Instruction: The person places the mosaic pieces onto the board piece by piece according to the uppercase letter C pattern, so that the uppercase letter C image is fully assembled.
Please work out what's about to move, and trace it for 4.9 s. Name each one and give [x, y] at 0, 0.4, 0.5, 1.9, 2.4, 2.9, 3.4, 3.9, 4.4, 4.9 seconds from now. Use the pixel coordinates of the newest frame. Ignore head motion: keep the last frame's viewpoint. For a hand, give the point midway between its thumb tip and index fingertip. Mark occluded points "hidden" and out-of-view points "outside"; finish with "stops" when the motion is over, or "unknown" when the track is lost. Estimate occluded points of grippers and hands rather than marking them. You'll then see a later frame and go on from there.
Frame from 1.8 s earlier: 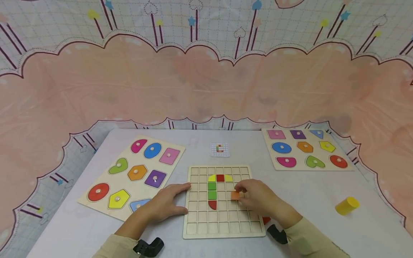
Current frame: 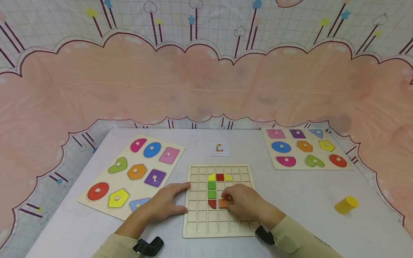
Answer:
red quarter-circle mosaic piece: [266, 219] [266, 219] [266, 219] [266, 219] [266, 219] [266, 219] [265, 217] [264, 211] [263, 208] [264, 203]
right hand: [220, 201] [220, 202] [219, 202] [229, 198] [242, 199] [253, 206] [255, 209] [255, 206] [255, 203] [257, 201]

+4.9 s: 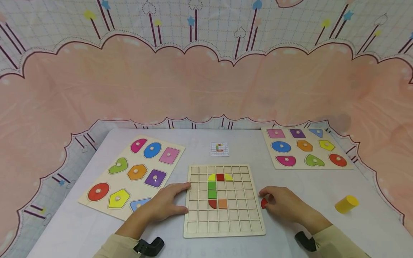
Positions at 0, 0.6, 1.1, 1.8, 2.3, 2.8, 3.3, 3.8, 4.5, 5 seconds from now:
red quarter-circle mosaic piece: [264, 204] [264, 202] [263, 201] [262, 200] [261, 199] [262, 199] [261, 197] [257, 197] [243, 202] [237, 204]
right hand: [257, 201] [258, 201] [257, 200] [257, 199] [255, 200] [257, 199] [257, 198] [253, 197] [239, 201] [232, 202]

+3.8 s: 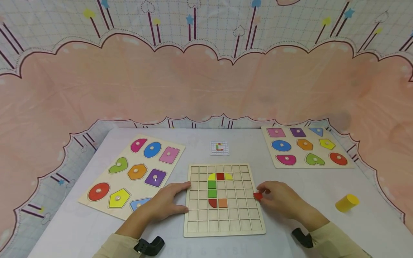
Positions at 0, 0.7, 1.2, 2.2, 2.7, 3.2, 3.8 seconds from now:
red quarter-circle mosaic piece: [257, 196] [243, 202] [237, 203] [235, 202] [233, 203] stops
right hand: [253, 196] [239, 200] [232, 202] [229, 200] stops

